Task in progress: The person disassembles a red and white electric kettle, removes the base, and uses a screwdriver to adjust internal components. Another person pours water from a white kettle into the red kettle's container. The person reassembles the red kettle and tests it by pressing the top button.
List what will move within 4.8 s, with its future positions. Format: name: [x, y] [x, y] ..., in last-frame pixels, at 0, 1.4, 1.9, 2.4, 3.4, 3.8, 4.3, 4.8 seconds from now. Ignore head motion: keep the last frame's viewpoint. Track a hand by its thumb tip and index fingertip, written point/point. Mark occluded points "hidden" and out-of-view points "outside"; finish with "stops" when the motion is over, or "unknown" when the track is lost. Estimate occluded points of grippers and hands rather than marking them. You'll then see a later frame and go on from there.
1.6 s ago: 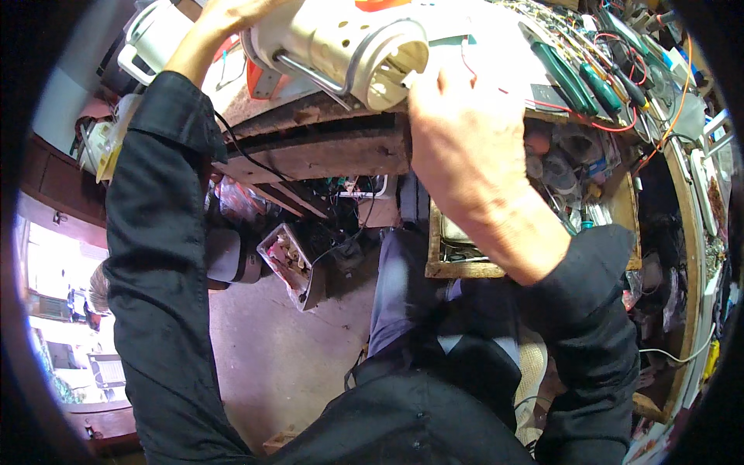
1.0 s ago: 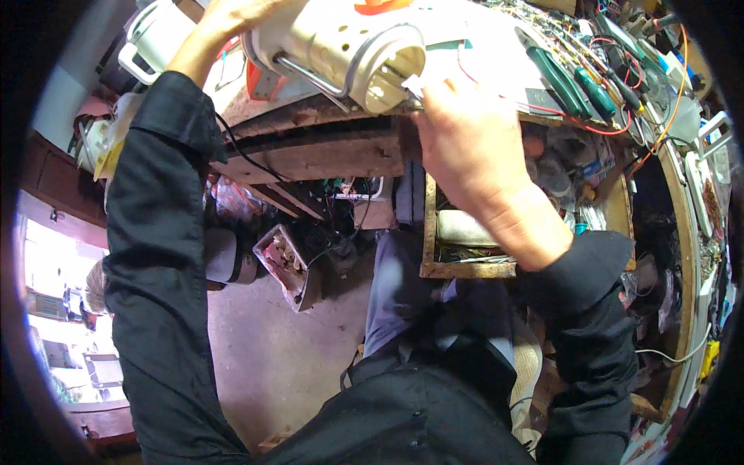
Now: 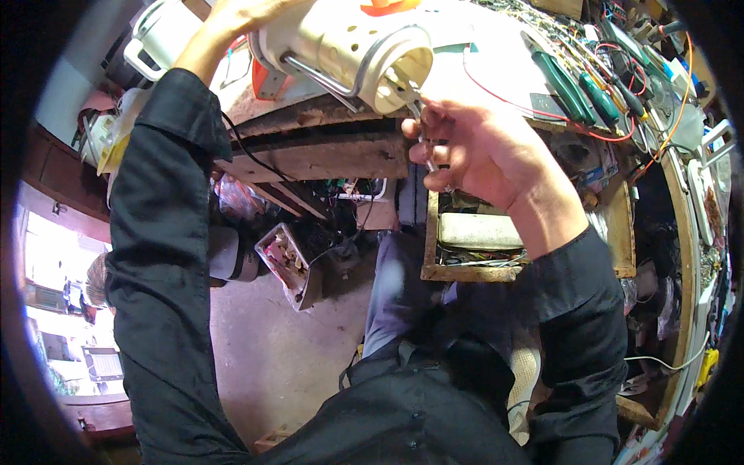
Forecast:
small metal hand tool: [423, 134] [429, 141] [426, 144] [428, 143] [427, 103] [421, 85] [426, 106] [426, 109]
right hand: [421, 105]/[419, 118] [409, 120]/[415, 118] [415, 102]/[411, 116] [412, 112]/[417, 124] [422, 126]/[429, 119] [444, 117]/[444, 101] [414, 126]/[426, 120] [414, 129]/[419, 119]

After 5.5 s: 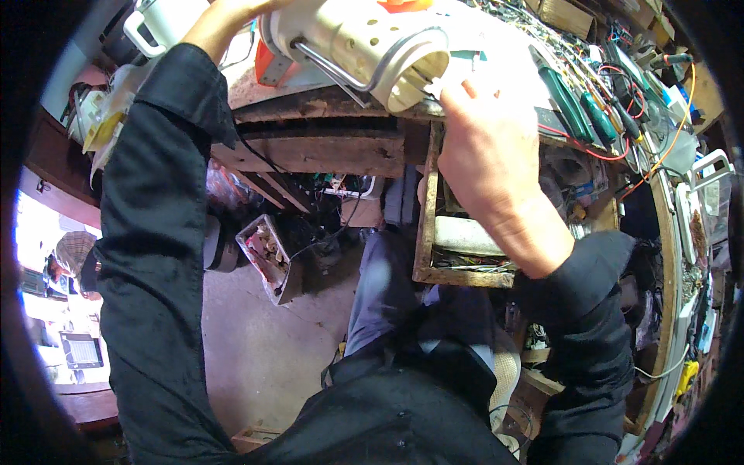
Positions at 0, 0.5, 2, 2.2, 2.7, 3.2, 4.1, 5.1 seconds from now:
cream and orange kettle motor head: [345, 37] [345, 35] [341, 35] [341, 35] [345, 33] [345, 35] [322, 21] [333, 30]
small metal hand tool: [432, 90] hidden [437, 144] [435, 125] [429, 83] [430, 80] [537, 85] [513, 77]
right hand: [451, 120]/[458, 100] [454, 122]/[451, 108] [413, 111]/[415, 121] [449, 116]/[446, 102] [448, 124]/[448, 105] [447, 116]/[451, 100] [532, 100]/[544, 100] [526, 89]/[532, 87]

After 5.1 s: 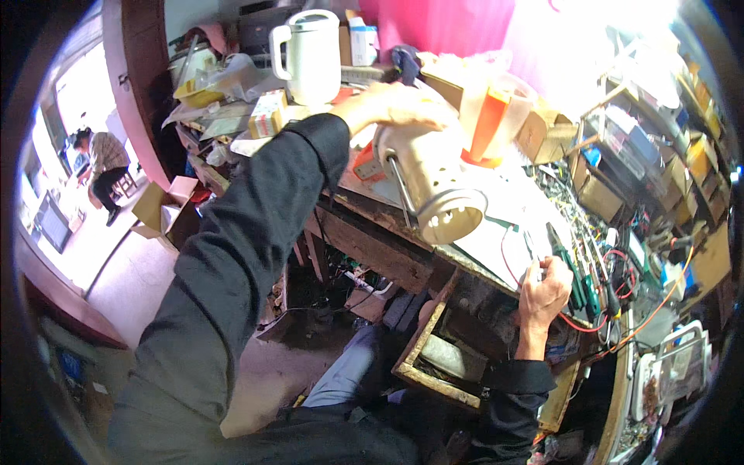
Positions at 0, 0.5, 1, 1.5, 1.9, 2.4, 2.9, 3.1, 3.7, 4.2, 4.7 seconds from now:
clear jug with orange handle and base: [494, 116] [494, 116] [494, 116] [494, 116] [498, 69] outside [203, 211] [191, 255] [193, 271] [180, 297] [172, 268]
left hand: [426, 119]/[433, 113] [452, 145]/[435, 98] [381, 173]/[367, 145] [383, 183]/[372, 154] [384, 185]/[373, 153] [364, 218]/[357, 176] [296, 322]/[265, 283] [295, 351]/[265, 319] [277, 356]/[263, 332] [180, 300]/[179, 278] [100, 231]/[110, 220]
right hand: [538, 265]/[543, 264] [537, 259]/[545, 261] [508, 183]/[516, 182] [488, 91]/[502, 104] [501, 89]/[499, 86] [450, 117]/[442, 74] [251, 346]/[246, 272] [252, 377]/[240, 311] [255, 381]/[242, 318] [264, 338]/[261, 318] [380, 359]/[377, 346]

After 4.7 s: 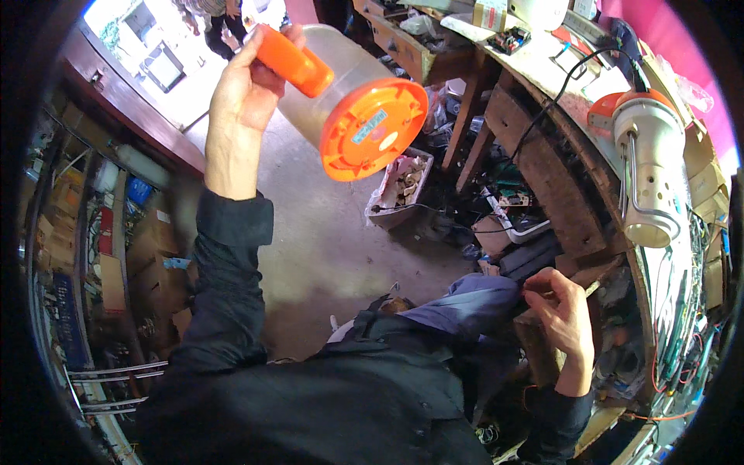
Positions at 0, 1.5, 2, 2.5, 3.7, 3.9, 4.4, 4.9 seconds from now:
clear jug with orange handle and base: [343, 102] [290, 76] [275, 82] [284, 78] [392, 99] [379, 94] [344, 87] [332, 99]
left hand: [256, 35]/[274, 29] [259, 31]/[258, 23] [259, 37]/[255, 34] [276, 41]/[272, 36] [391, 125]/[387, 126] [380, 131]/[374, 127] [348, 112]/[346, 114] [334, 114]/[334, 118]
right hand: [528, 298]/[530, 283] [509, 310]/[521, 300] [505, 306]/[516, 298] [504, 307]/[516, 299] [513, 246]/[517, 228] [499, 247]/[500, 230] [528, 285]/[533, 273] [527, 291]/[535, 274]

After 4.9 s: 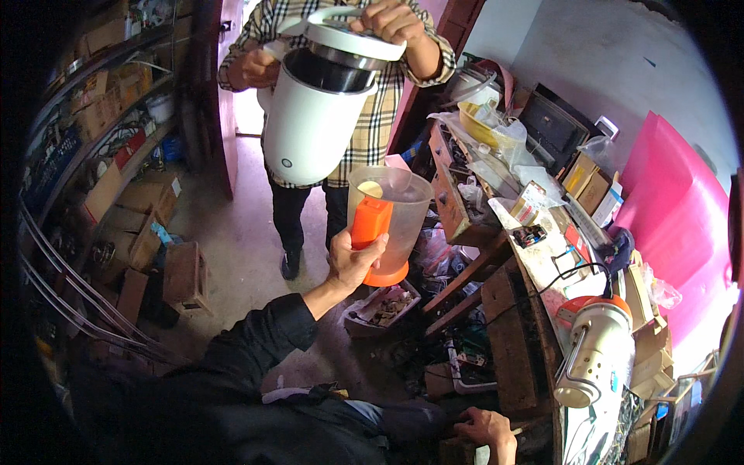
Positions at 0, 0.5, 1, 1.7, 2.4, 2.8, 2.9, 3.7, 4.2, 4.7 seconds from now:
clear jug with orange handle and base: [387, 224] [387, 222] [387, 223] [377, 222] [375, 224] [373, 228] [372, 229] [369, 220] [383, 227] [420, 258]
left hand: [386, 237]/[382, 240] [388, 235]/[385, 239] [387, 236]/[385, 240] [376, 245]/[372, 242] [369, 254]/[365, 248] [366, 258]/[362, 252] [366, 259]/[362, 253] [360, 251]/[356, 249] [356, 256]/[356, 252] [373, 293]/[367, 298]
right hand: [455, 426]/[466, 416] [455, 426]/[467, 416] [457, 427]/[468, 417] [456, 427]/[467, 419] [456, 427]/[466, 416] [457, 428]/[466, 417] [456, 428]/[465, 416] [457, 426]/[467, 416] [449, 424]/[456, 411] [610, 314]/[623, 293]

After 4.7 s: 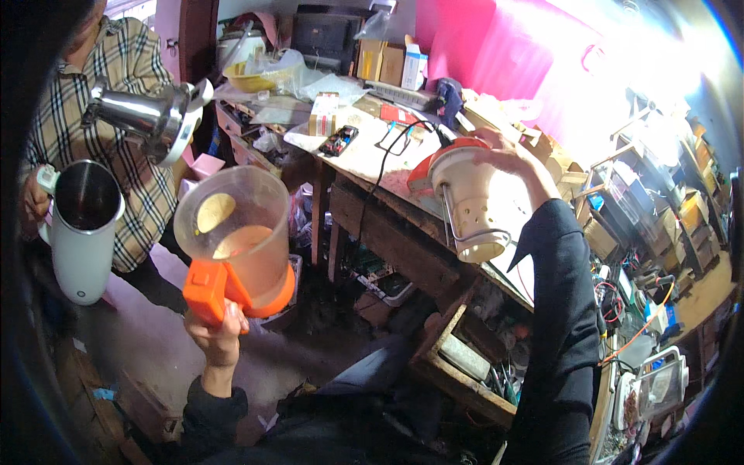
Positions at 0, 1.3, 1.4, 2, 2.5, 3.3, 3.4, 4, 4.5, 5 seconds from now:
cream and orange kettle motor head: [467, 192] [489, 206] [490, 208] [465, 193] [465, 195] [578, 85] [586, 66] [592, 61] [607, 66] [634, 62]
clear jug with orange handle and base: [238, 244] [299, 275] [308, 276] [326, 240] [330, 249] [401, 258] [424, 265] [475, 225] [502, 200] [505, 170]
left hand: [227, 305]/[228, 313] [276, 355]/[272, 362] [281, 353]/[276, 358] [328, 308]/[312, 305] [331, 317]/[315, 306] [349, 343]/[341, 323] [365, 352]/[357, 328] [443, 268]/[439, 247] [466, 224]/[458, 210] [496, 190]/[490, 176]
right hand: [468, 158]/[470, 132] [484, 188]/[480, 146] [488, 190]/[482, 150] [464, 186]/[512, 153] [466, 204]/[477, 195] [565, 70]/[555, 67] [573, 42]/[562, 47] [596, 23]/[586, 22] [616, 17]/[608, 21] [619, 37]/[617, 40]

